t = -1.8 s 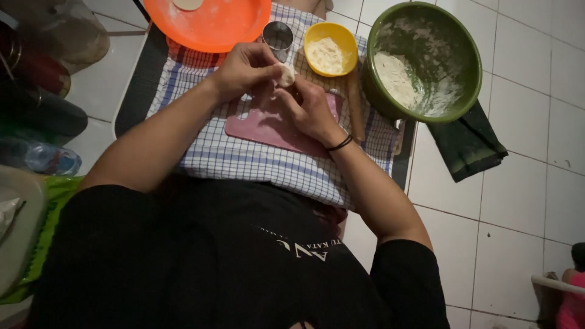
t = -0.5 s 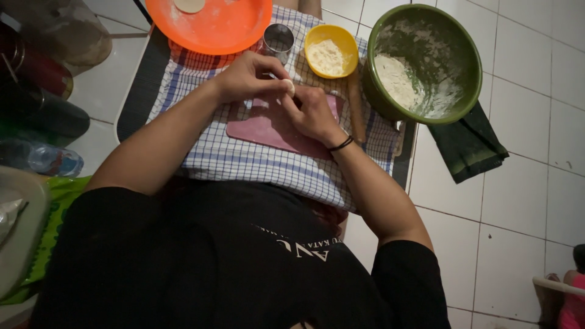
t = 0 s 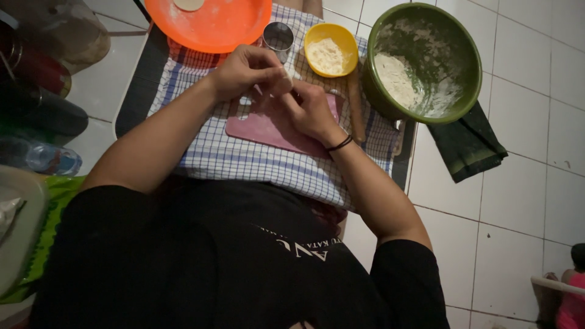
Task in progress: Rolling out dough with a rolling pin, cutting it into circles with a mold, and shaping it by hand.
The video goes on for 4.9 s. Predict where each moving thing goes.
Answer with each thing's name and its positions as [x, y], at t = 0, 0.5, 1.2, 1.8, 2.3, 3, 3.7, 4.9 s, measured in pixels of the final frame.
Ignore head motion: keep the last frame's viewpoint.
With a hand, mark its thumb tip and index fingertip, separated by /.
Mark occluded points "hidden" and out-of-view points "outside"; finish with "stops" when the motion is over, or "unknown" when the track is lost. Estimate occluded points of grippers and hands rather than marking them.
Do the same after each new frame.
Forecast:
left hand: [278, 73]/[279, 76] [284, 80]/[281, 82] [284, 84]/[284, 84] [283, 80]/[285, 80] [280, 87]/[277, 83] [283, 93]/[284, 90] [284, 85]/[281, 83] [282, 80]/[287, 79]
right hand: [282, 96]/[280, 97] [283, 96]/[284, 102] [280, 97]/[285, 107] [281, 93]/[285, 103] [271, 102]/[275, 104] [278, 102]/[279, 108] [281, 93]/[282, 100] [282, 92]/[281, 100]

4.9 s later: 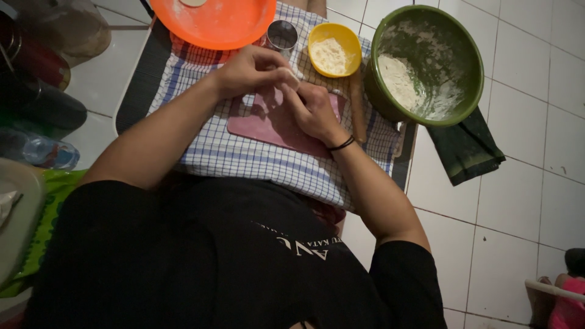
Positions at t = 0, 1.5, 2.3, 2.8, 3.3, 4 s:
left hand: [286, 78]/[291, 78] [284, 90]/[279, 87] [288, 83]/[290, 79] [283, 76]/[283, 75] [288, 85]/[290, 84] [288, 87]/[294, 79]
right hand: [286, 90]/[284, 98] [281, 100]/[276, 97] [276, 104]/[276, 99] [290, 85]/[291, 89] [284, 97]/[282, 100] [283, 98]/[281, 101]

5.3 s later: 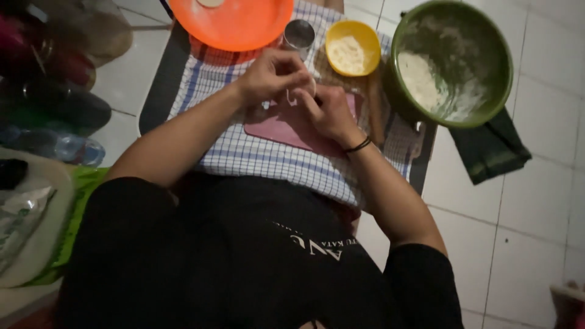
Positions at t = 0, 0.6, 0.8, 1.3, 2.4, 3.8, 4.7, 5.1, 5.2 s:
small piece of dough: [308, 88] [319, 96] [311, 108] [315, 118] [305, 110] [310, 101] [307, 110] [308, 114] [307, 118]
left hand: [309, 80]/[306, 81] [318, 88]/[322, 90] [320, 102]/[324, 103] [322, 116]/[323, 120] [309, 109]/[316, 107] [314, 91]/[316, 85] [314, 99]/[313, 96] [308, 128]/[315, 109] [303, 134]/[315, 115]
right hand: [299, 96]/[298, 100] [311, 99]/[316, 122] [318, 112]/[309, 118] [356, 77]/[356, 59] [347, 63]/[343, 58] [338, 118]/[338, 120] [308, 148]/[315, 129] [351, 83]/[351, 72] [349, 77]/[349, 64]

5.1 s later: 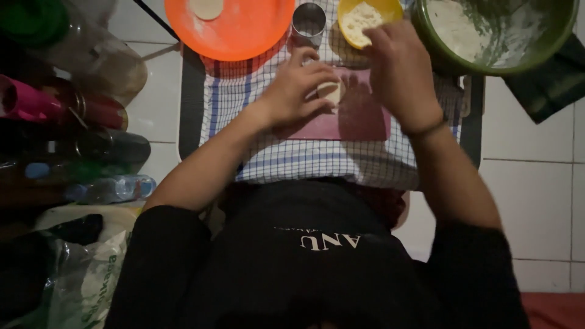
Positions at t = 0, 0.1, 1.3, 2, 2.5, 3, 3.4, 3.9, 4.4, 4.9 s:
small piece of dough: [331, 93] [331, 98] [328, 108] [326, 119] [333, 114] stops
wooden rolling pin: [407, 71] [407, 71] [407, 71] [407, 71] [407, 71] [413, 75] [423, 89] [336, 119] [332, 105] [332, 115]
left hand: [335, 108]/[338, 85] [331, 116]/[339, 92] [317, 87]/[316, 84] [326, 108]/[325, 95] [323, 134]/[330, 95] [321, 138]/[330, 102] [317, 105]/[320, 93] [328, 114]/[320, 80] [333, 91]/[322, 63] [335, 119]/[320, 78]
right hand: [370, 47]/[367, 35] [368, 38]/[365, 24] [330, 133]/[332, 104] [332, 120]/[323, 110] [385, 97]/[396, 78] [413, 112]/[425, 109] [426, 121]/[440, 114] [349, 134]/[349, 110] [357, 93]/[378, 69] [351, 108]/[378, 83]

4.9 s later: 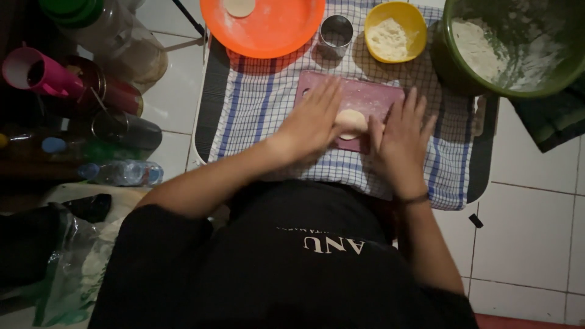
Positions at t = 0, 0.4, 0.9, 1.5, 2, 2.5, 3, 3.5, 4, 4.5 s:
wooden rolling pin: [354, 127] [355, 130] [361, 113] [356, 128] [359, 106] [359, 125] [360, 144] [369, 145] [413, 128] [416, 125]
left hand: [352, 128]/[343, 87] [350, 132]/[341, 92] [352, 99]/[344, 69] [349, 133]/[342, 95] [348, 83]/[337, 75] [350, 125]/[344, 84] [340, 163]/[340, 121] [355, 118]/[350, 100] [356, 125]/[352, 113] [374, 109]/[362, 113]
right hand: [370, 119]/[399, 98] [372, 123]/[403, 99] [379, 97]/[408, 78] [368, 126]/[402, 102] [380, 83]/[402, 77] [374, 118]/[404, 90] [361, 151]/[394, 121] [398, 153]/[401, 136] [424, 149]/[430, 129] [423, 142]/[433, 128]

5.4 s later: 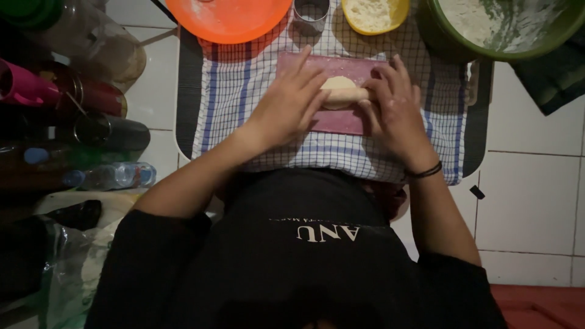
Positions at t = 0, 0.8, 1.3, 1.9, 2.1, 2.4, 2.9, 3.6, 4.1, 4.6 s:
wooden rolling pin: [344, 95] [344, 99] [344, 90] [344, 102] [343, 94] [343, 100] [343, 103] [342, 113] [340, 115] [338, 100]
left hand: [327, 96]/[328, 76] [334, 109]/[341, 82] [332, 72]/[323, 43] [330, 102]/[315, 66] [330, 82]/[318, 51] [332, 94]/[320, 59] [330, 99]/[319, 63] [329, 125]/[319, 83] [331, 130]/[320, 86] [333, 100]/[320, 60]
right hand: [360, 103]/[366, 87] [357, 110]/[364, 96] [360, 79]/[387, 51] [355, 106]/[390, 72] [356, 87]/[384, 63] [359, 98]/[384, 66] [354, 102]/[381, 70] [352, 119]/[383, 84] [345, 122]/[376, 87] [350, 94]/[376, 63]

